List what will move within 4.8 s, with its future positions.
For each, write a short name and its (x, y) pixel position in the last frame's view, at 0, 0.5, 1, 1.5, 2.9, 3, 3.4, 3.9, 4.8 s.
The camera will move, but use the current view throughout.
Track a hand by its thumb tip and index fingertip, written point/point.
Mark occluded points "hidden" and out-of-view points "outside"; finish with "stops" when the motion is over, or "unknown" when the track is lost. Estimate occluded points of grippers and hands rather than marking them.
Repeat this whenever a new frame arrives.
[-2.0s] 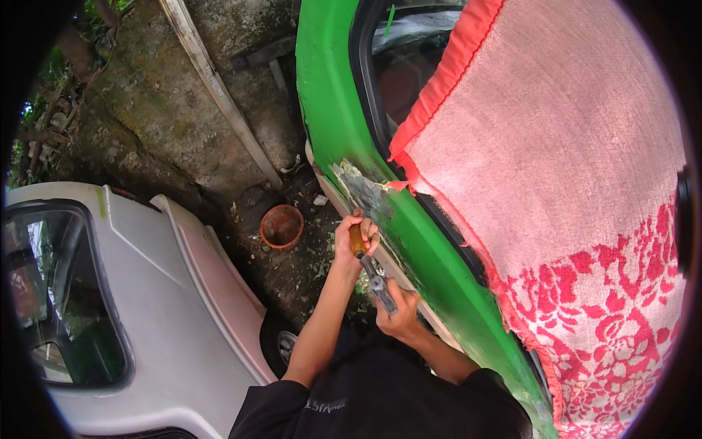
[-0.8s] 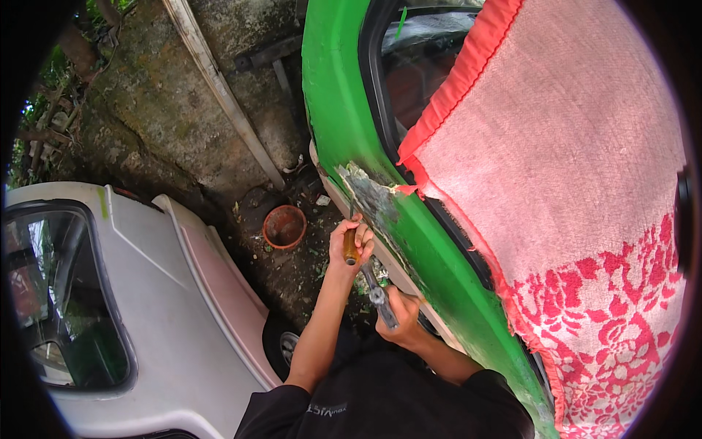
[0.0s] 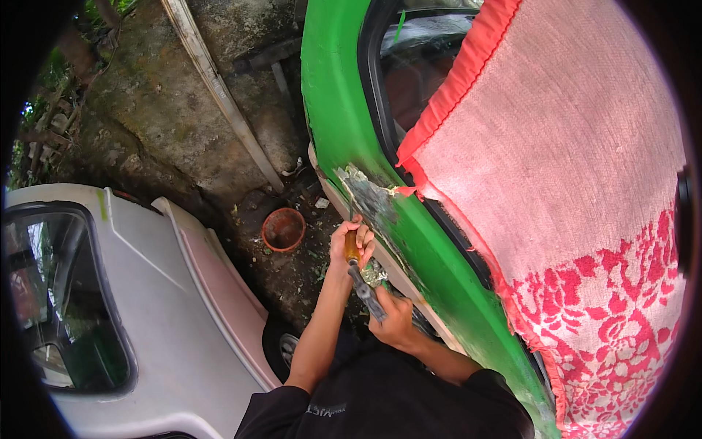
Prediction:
right hand: (372, 309)/(374, 296) (374, 302)/(378, 289) (368, 308)/(374, 298) (372, 308)/(374, 295) (372, 307)/(376, 298) (373, 301)/(376, 291) (367, 305)/(373, 293) (367, 299)/(373, 292) (363, 297)/(370, 285)

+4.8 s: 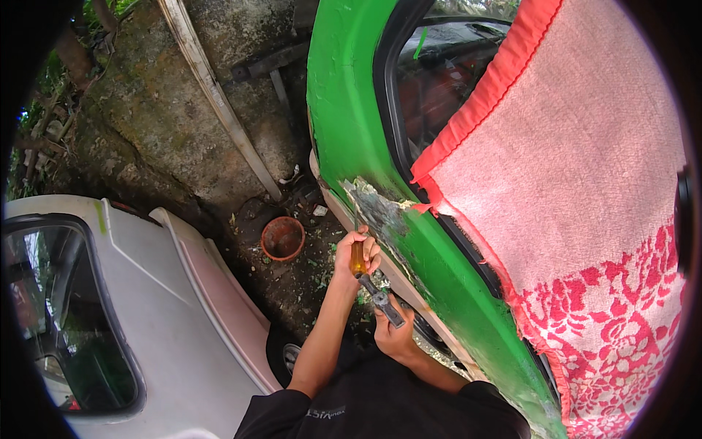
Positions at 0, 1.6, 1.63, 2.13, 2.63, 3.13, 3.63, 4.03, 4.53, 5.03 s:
screwdriver with amber handle: (356, 245) (353, 243) (353, 243) (356, 239) (361, 243) (363, 244) (365, 242) (353, 233) (355, 239) (350, 228)
metal hammer: (381, 301) (376, 302) (375, 303) (371, 316) (377, 304) (379, 316) (383, 312) (397, 320) (386, 311) (384, 287)
left hand: (362, 234)/(367, 228) (359, 233)/(361, 225) (358, 233)/(361, 225) (364, 229)/(366, 223) (368, 239)/(367, 231) (370, 238)/(368, 231) (372, 237)/(371, 228) (361, 226)/(360, 219) (363, 231)/(361, 225) (356, 218)/(355, 211)
right hand: (374, 309)/(379, 297) (370, 307)/(376, 304) (370, 307)/(375, 304) (364, 311)/(372, 311) (369, 311)/(374, 308) (370, 319)/(376, 316) (382, 315)/(386, 314) (386, 316)/(388, 315) (373, 313)/(379, 312) (380, 301)/(383, 298)

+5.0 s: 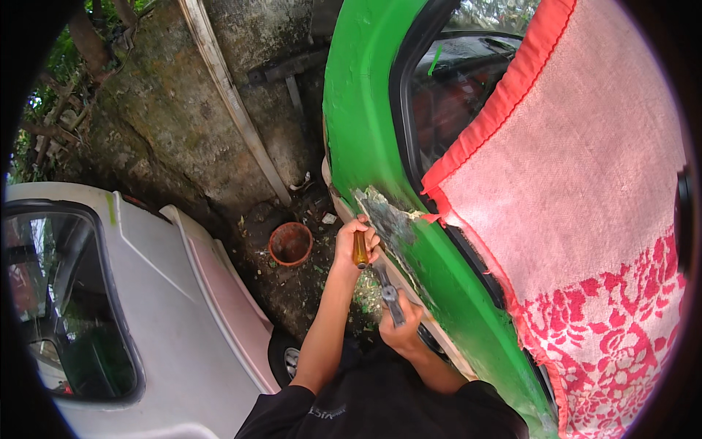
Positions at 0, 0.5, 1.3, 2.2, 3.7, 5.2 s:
screwdriver with amber handle: (359, 236) (367, 243) (368, 247) (359, 266) (291, 276) (378, 244)
metal hammer: (389, 295) (386, 316) (394, 310) (390, 273) (292, 273) (355, 227)
left hand: (365, 226)/(365, 219) (372, 235)/(372, 228) (375, 241)/(373, 233) (368, 265)/(366, 248) (293, 279)/(305, 281) (378, 227)/(385, 230)
right hand: (385, 309)/(388, 305) (379, 318)/(384, 319) (385, 314)/(390, 312) (388, 283)/(389, 275) (299, 281)/(294, 272) (382, 268)/(384, 249)

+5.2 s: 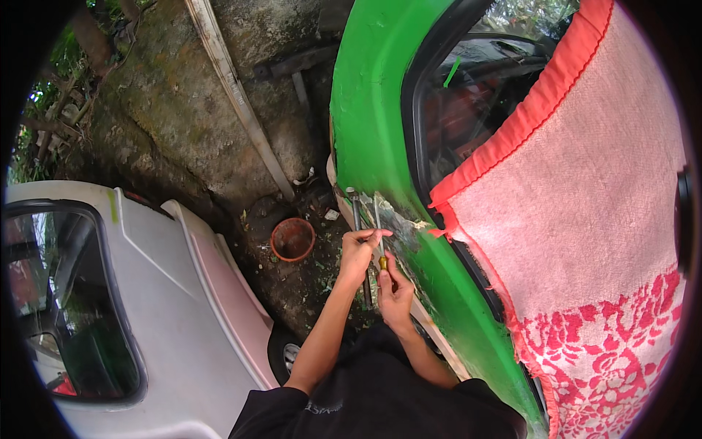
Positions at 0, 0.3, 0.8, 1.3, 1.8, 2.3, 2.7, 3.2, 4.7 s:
metal hammer: (359, 230) (364, 239) (356, 236) (369, 246) (354, 253) (347, 248) (355, 251) (344, 253) (349, 253)
left hand: (382, 231)/(389, 234) (379, 234)/(386, 236) (383, 243)/(384, 239) (385, 247)/(393, 248) (377, 246)/(381, 247) (370, 247)/(374, 247) (372, 251)/(377, 252) (364, 250)/(371, 250) (367, 251)/(372, 250)

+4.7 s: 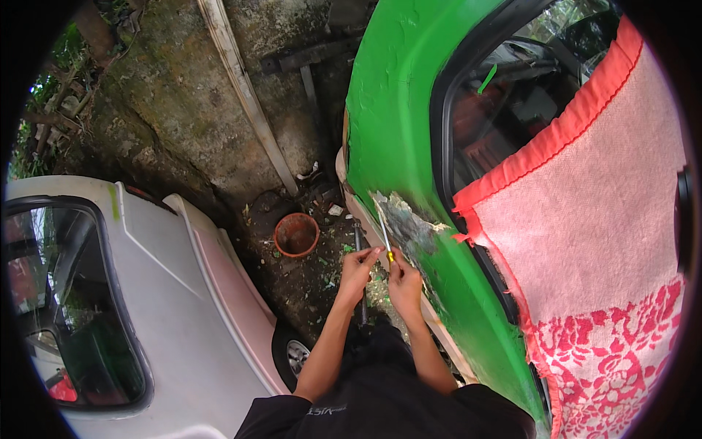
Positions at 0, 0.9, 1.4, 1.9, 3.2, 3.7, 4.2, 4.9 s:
screwdriver with amber handle: (388, 246) (391, 252) (388, 242) (390, 254) (390, 254) (396, 261) (400, 273) (396, 276)
metal hammer: (360, 252) (367, 249) (367, 249) (356, 246) (369, 242) (373, 250) (378, 251) (351, 252)
left hand: (379, 251)/(383, 250) (389, 250)/(392, 253) (387, 251)/(389, 247) (377, 248)/(382, 245) (392, 247)/(397, 245) (397, 260)/(402, 261) (402, 271)/(402, 269) (376, 258)/(378, 256)
right hand: (393, 262)/(393, 250) (395, 268)/(396, 251) (393, 255)/(393, 241) (394, 270)/(393, 255) (396, 268)/(393, 253) (403, 280)/(390, 278) (404, 281)/(388, 296) (399, 286)/(385, 300)

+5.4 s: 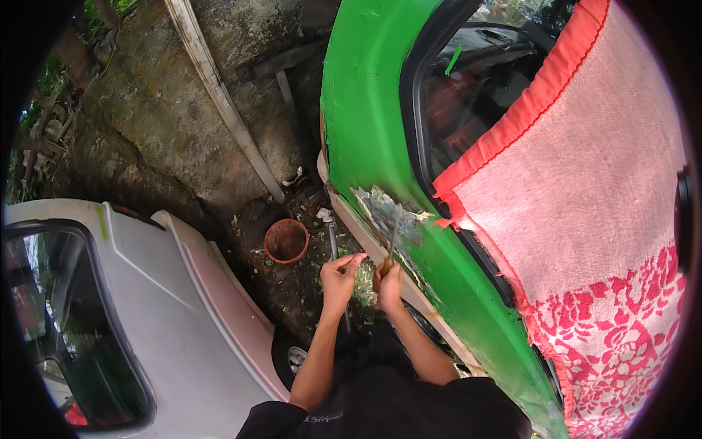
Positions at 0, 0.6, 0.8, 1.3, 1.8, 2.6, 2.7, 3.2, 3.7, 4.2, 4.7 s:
screwdriver with amber handle: (391, 252) (382, 265) (385, 256) (381, 264) (386, 250) (388, 260) (387, 258) (384, 251) (382, 269) (385, 249) (386, 255)
metal hammer: (335, 251) (334, 257) (334, 258) (333, 256) (332, 261) (331, 265) (332, 267) (330, 262) (328, 266) stops
left hand: (360, 256)/(363, 254) (360, 261)/(363, 260) (359, 263)/(361, 262) (358, 260)/(362, 260) (356, 264)/(361, 265) (353, 265)/(357, 267) (355, 270)/(358, 271) (350, 268)/(355, 270) stops
right hand: (394, 260)/(380, 276) (388, 274)/(375, 288) (388, 267)/(373, 281) (386, 273)/(373, 287) (387, 263)/(374, 278) (389, 267)/(376, 282) unknown

